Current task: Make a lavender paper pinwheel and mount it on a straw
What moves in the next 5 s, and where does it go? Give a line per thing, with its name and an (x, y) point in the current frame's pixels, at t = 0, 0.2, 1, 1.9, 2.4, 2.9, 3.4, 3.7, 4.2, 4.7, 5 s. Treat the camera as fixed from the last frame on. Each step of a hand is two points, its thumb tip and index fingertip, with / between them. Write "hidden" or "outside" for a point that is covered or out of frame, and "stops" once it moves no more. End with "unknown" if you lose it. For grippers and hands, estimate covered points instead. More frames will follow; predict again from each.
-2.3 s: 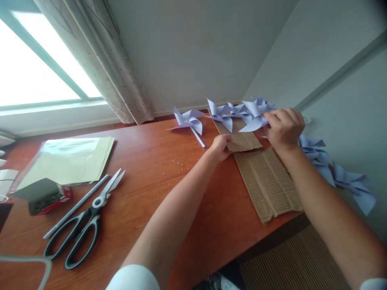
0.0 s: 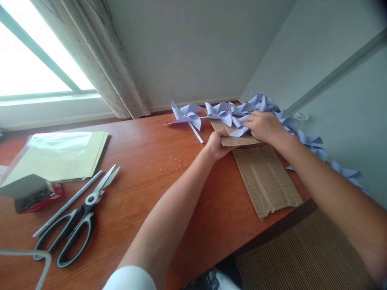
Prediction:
left hand: (229, 136)/(231, 130) (230, 137)/(232, 131) (231, 138)/(233, 133) (231, 138)/(232, 133) (234, 135)/(233, 133) (225, 155)/(225, 152) (212, 194)/(215, 190) (187, 188)/(192, 192) (158, 190)/(160, 201) stops
right hand: (251, 126)/(248, 132) (251, 128)/(248, 133) (250, 129)/(249, 134) (255, 133)/(246, 125) (251, 145)/(243, 140) (256, 144)/(248, 140) (245, 148)/(240, 144) (207, 162)/(202, 159) (145, 186)/(139, 187) (147, 186)/(141, 189) (148, 186)/(142, 188)

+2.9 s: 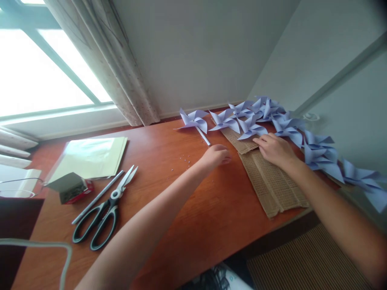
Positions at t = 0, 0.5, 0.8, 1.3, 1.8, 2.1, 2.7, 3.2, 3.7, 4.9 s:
yellow square paper sheet: hidden hidden hidden hidden hidden hidden hidden hidden (99, 150) (113, 155)
left hand: (231, 155)/(231, 152) (219, 190)/(222, 186) (196, 184)/(201, 188) (171, 186)/(173, 195) (173, 187)/(175, 196) (173, 187)/(175, 195) (173, 187)/(174, 196) (124, 159)/(123, 157) (122, 157)/(117, 161) (116, 159)/(112, 162)
right hand: (261, 144)/(254, 141) (250, 149)/(245, 145) (214, 161)/(209, 159) (160, 181)/(155, 183) (162, 182)/(157, 185) (163, 182)/(157, 184) (164, 182)/(157, 184) (164, 187)/(157, 186) (161, 197)/(151, 200) (160, 200)/(152, 203)

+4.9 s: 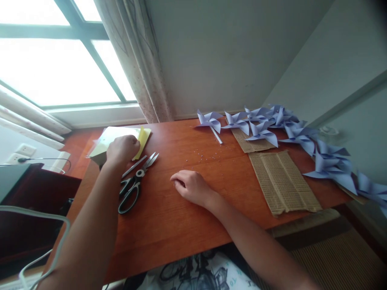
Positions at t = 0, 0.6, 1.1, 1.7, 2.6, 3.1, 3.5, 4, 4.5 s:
yellow square paper sheet: (141, 141) (137, 118) (183, 158) (190, 193) (190, 194) (189, 195) (189, 196) (187, 191) (186, 195)
left hand: (143, 144)/(139, 147) (135, 125)/(130, 127) (179, 178)/(183, 176) (191, 218)/(196, 219) (207, 237)/(205, 207) (205, 232)/(201, 204) (204, 230)/(200, 203) (176, 190)/(170, 171) (174, 190)/(170, 192)
right hand: (176, 182)/(169, 183) (177, 181)/(170, 182) (211, 154)/(212, 146) (203, 220)/(199, 199) (207, 188)/(200, 182) (208, 187)/(204, 177) (205, 188)/(207, 188) (206, 185)/(206, 186) (206, 183)/(208, 180)

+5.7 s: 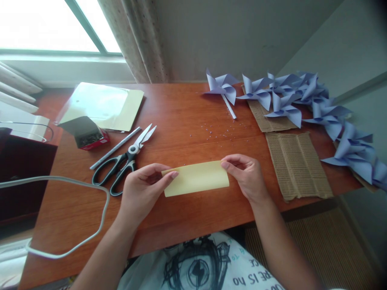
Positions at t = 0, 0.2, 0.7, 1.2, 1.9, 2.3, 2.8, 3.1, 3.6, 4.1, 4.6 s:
left hand: (178, 174)/(172, 175) (177, 174)/(171, 174) (178, 173)/(171, 175) (178, 174)/(173, 176) (178, 173)/(172, 175) (176, 171)/(171, 174) (177, 172)/(171, 175) (177, 172)/(171, 175) (176, 172)/(171, 174) (186, 187)/(185, 166) (215, 252)/(213, 205)
right hand: (221, 164)/(222, 162) (220, 163)/(222, 162) (221, 164)/(221, 162) (220, 163)/(221, 163) (220, 164)/(222, 164) (220, 164)/(221, 165) (220, 164)/(221, 164) (220, 164)/(221, 164) (228, 159)/(223, 161) (223, 160)/(223, 159) (224, 160)/(222, 158)

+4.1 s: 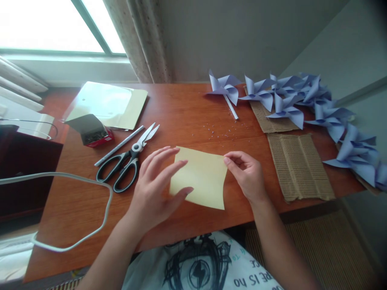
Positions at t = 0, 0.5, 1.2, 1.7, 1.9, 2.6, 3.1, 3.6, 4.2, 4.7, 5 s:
yellow square paper sheet: (200, 177) (199, 178) (190, 178) (188, 167) (183, 170) (187, 173) (190, 173) (196, 176) (192, 177) stops
left hand: (188, 185)/(188, 163) (216, 250)/(214, 204) (189, 198)/(192, 200) (194, 192)/(198, 171) (207, 208)/(203, 179) (210, 207)/(205, 179) (207, 200)/(201, 172) (192, 164)/(190, 164) (192, 165)/(190, 164) (191, 162)/(191, 165) (192, 162)/(191, 164)
right hand: (225, 159)/(225, 159) (226, 159)/(224, 158) (210, 183)/(205, 175) (200, 167)/(197, 161) (198, 163)/(195, 159) (190, 156)/(178, 144) (193, 160)/(191, 163) (192, 160)/(192, 163) (189, 159)/(192, 163) stops

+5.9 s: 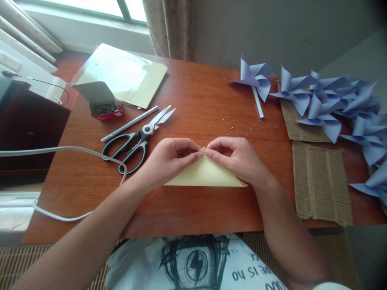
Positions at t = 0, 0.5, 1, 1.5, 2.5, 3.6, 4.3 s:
yellow square paper sheet: (204, 171) (204, 171) (204, 171) (204, 173) (202, 162) stops
left hand: (209, 157)/(204, 159) (209, 157)/(204, 159) (209, 157)/(204, 159) (205, 157)/(204, 160) (217, 190)/(215, 169) (222, 201)/(215, 169) (231, 230)/(219, 176)
right hand: (204, 152)/(206, 156) (204, 153)/(205, 156) (205, 152)/(205, 155) (206, 153)/(205, 154) (208, 143)/(206, 147) stops

